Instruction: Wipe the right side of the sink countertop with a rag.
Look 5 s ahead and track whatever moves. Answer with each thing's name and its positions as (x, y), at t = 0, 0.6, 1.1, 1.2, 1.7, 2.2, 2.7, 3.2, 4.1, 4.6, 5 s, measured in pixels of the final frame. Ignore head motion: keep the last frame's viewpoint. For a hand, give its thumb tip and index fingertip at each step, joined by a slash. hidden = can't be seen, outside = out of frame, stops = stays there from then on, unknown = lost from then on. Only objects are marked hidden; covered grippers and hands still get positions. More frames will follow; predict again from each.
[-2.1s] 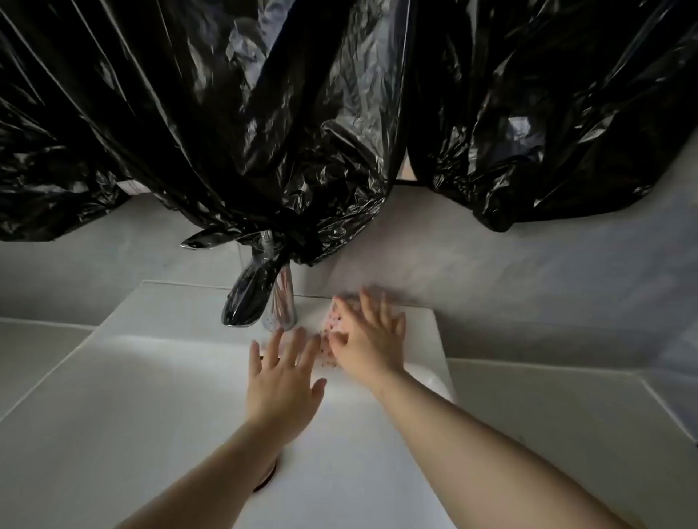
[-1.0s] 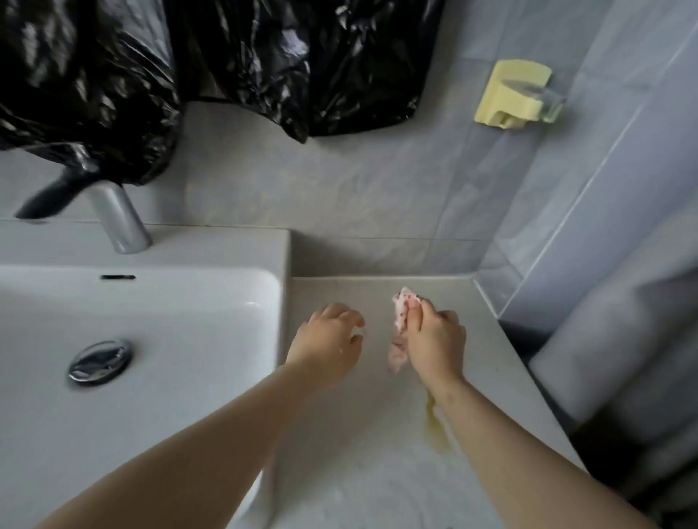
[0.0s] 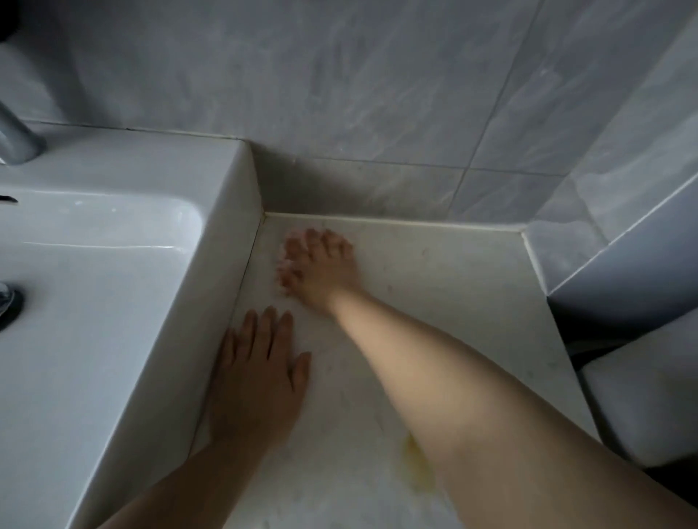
pink spotted rag: (297, 256) (408, 241) (274, 245) (275, 242) (492, 253) (317, 251) (416, 283) (482, 265) (484, 326) (497, 348) (484, 357)
left hand: (300, 353)/(280, 327) (299, 354)/(278, 326) (299, 355)/(278, 326) (299, 355)/(278, 325) (300, 354)/(279, 325) (300, 353)/(280, 327) (299, 351)/(280, 327) (298, 352)/(280, 324) (299, 352)/(281, 326) (293, 375)/(275, 347) (293, 405)/(264, 374)
right hand: (285, 264)/(292, 233) (377, 243)/(391, 225) (264, 254)/(270, 227) (272, 249)/(278, 221) (467, 258)/(485, 242) (323, 262)/(324, 235) (411, 289)/(414, 259) (479, 252)/(489, 237) (479, 325)/(476, 299) (492, 339)/(493, 312) (482, 349)/(480, 321)

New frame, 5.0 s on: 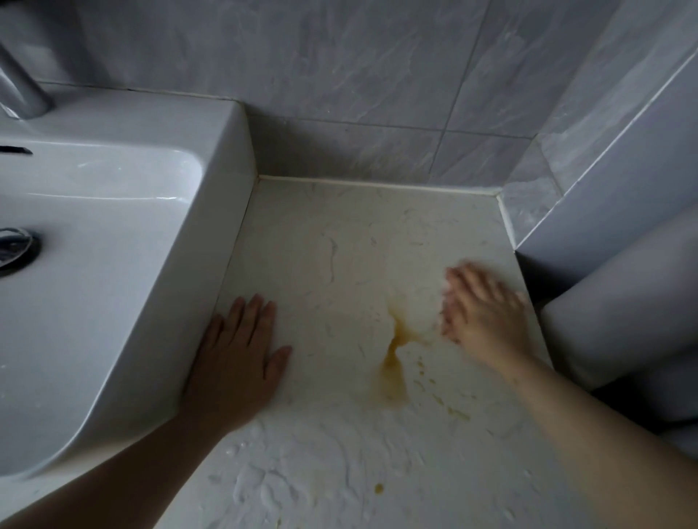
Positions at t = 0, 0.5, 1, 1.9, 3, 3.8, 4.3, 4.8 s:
pink spotted rag: (456, 300) (413, 288) (427, 297) (441, 303) (274, 282) (394, 343) (471, 329) (488, 336)
left hand: (285, 334)/(260, 315) (285, 334)/(258, 314) (284, 342)/(260, 314) (277, 384)/(251, 334) (268, 418)/(234, 380) (269, 416)/(236, 374) (268, 415)/(236, 368) (269, 416)/(238, 363)
right hand: (453, 292)/(455, 271) (399, 291)/(397, 267) (426, 297)/(422, 274) (426, 298)/(427, 276) (230, 296)/(241, 258) (394, 353)/(393, 321) (459, 334)/(460, 302) (479, 349)/(483, 318)

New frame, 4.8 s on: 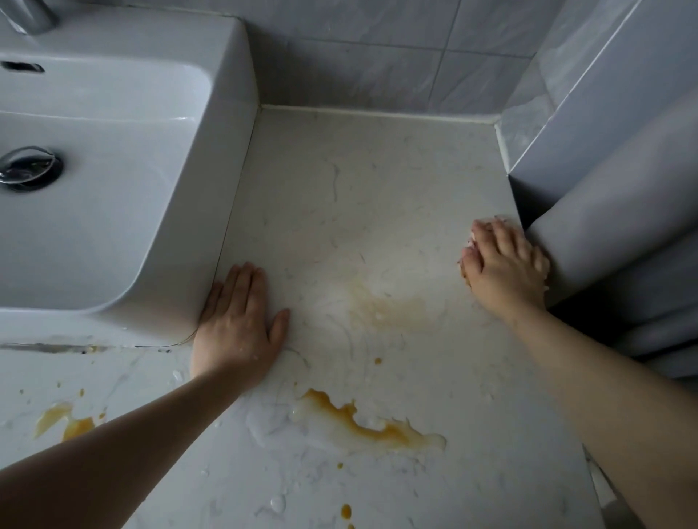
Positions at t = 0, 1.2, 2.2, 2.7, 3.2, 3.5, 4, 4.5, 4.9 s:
pink spotted rag: (478, 247) (482, 274) (431, 251) (406, 271) (323, 276) (280, 278) (278, 282) (346, 302) (470, 295)
left hand: (283, 307)/(252, 270) (281, 307)/(251, 277) (280, 306)/(250, 275) (278, 324)/(258, 295) (215, 379)/(231, 346) (200, 377)/(213, 356) (207, 380)/(230, 349) (247, 366)/(247, 334) (260, 367)/(247, 327)
right hand: (469, 256)/(474, 233) (472, 269)/(479, 248) (413, 248)/(418, 229) (394, 276)/(403, 254) (283, 282)/(299, 257) (250, 289)/(258, 265) (264, 302)/(273, 279) (334, 316)/(340, 286) (462, 299)/(460, 266)

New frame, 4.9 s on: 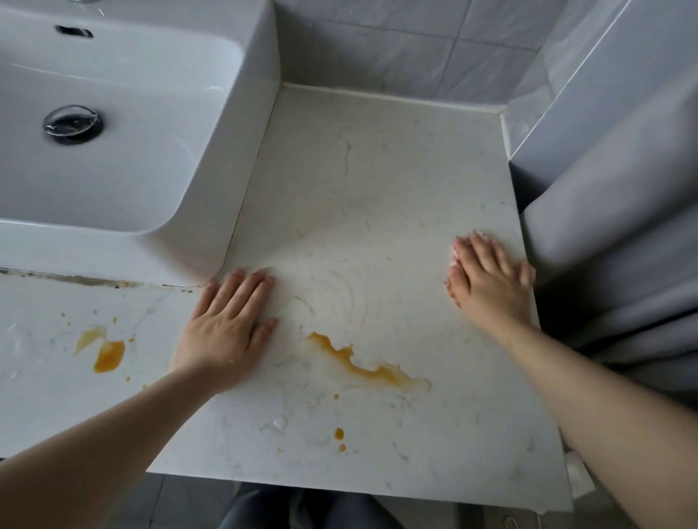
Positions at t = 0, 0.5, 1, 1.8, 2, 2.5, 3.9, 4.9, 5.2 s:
pink spotted rag: (464, 265) (461, 296) (457, 337) (470, 377) (496, 352) (462, 381) (377, 339) (385, 320) (370, 374)
left hand: (271, 310)/(260, 279) (271, 310)/(259, 281) (273, 309)/(261, 285) (279, 336)/(261, 286) (278, 335)/(261, 288) (277, 341)/(259, 302) (246, 360)/(242, 303) (243, 368)/(238, 306) (243, 372)/(241, 309)
right hand: (456, 266)/(457, 240) (440, 314)/(444, 281) (445, 357)/(441, 324) (461, 391)/(457, 353) (479, 357)/(486, 326) (429, 378)/(445, 345) (360, 335)/(370, 306) (391, 315)/(393, 325) (317, 379)/(356, 318)

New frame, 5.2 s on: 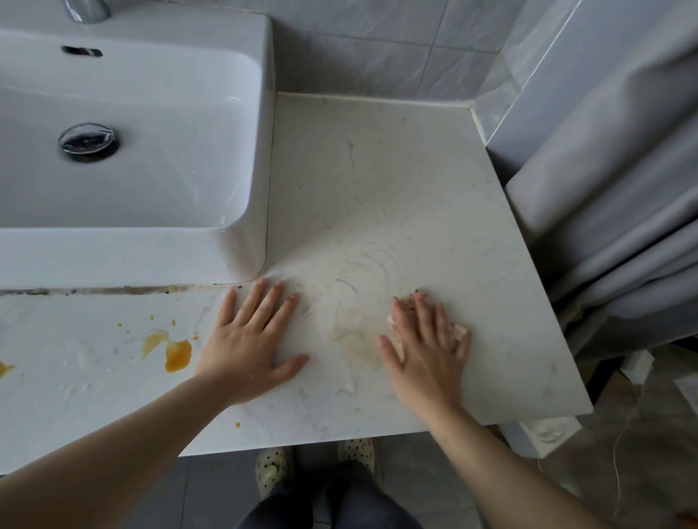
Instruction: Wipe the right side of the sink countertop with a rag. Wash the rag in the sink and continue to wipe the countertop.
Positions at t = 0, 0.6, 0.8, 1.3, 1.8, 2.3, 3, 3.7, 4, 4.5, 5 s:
pink spotted rag: (425, 327) (333, 324) (363, 330) (440, 332) (315, 315) (264, 318) (159, 153) (140, 148) (147, 147) (234, 261) (321, 326)
left hand: (303, 352)/(285, 299) (284, 351)/(269, 309) (273, 354)/(256, 303) (265, 365)/(257, 291) (227, 361)/(211, 297) (124, 362)/(130, 308) (114, 358)/(127, 312) (116, 357)/(127, 309) (116, 358)/(127, 309) (205, 366)/(217, 296) (219, 371)/(236, 280)
right hand: (388, 335)/(397, 288) (314, 335)/(322, 312) (348, 338)/(355, 307) (416, 338)/(426, 319) (308, 333)/(322, 305) (261, 306)/(267, 312) (148, 156)/(129, 141) (143, 152)/(137, 158) (138, 128)/(140, 161) (230, 247)/(233, 249) (335, 295)/(328, 296)

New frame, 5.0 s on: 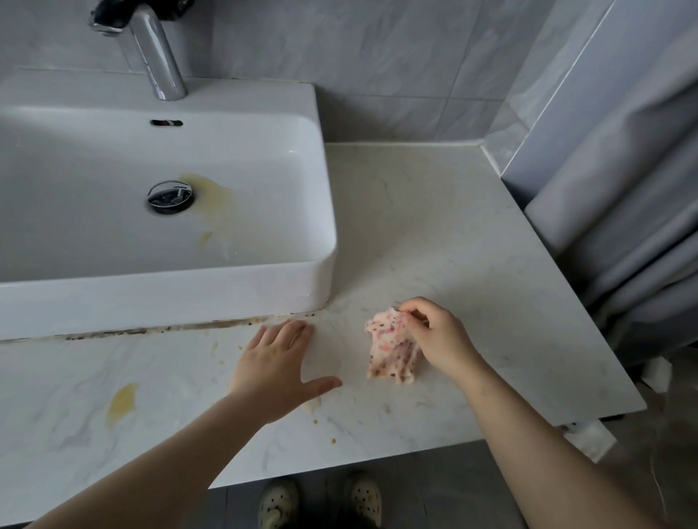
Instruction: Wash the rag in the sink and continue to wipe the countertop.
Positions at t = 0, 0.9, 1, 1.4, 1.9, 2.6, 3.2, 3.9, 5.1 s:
pink spotted rag: (393, 345) (429, 327) (415, 329) (373, 262) (371, 285) (515, 282) (580, 344) (476, 371) (381, 316)
left hand: (331, 386)/(313, 308) (317, 358)/(297, 335) (310, 365)/(291, 333) (308, 337)/(292, 336) (323, 353)/(295, 338) (407, 348)/(356, 307) (406, 356)/(361, 306) (407, 362)/(365, 306) (285, 429)/(231, 338)
right hand: (403, 316)/(396, 316) (407, 327)/(411, 314) (387, 342)/(393, 323) (338, 272)/(340, 254) (344, 309)/(342, 298) (478, 282)/(475, 268) (543, 337)/(534, 316) (443, 387)/(439, 367) (333, 340)/(338, 317)

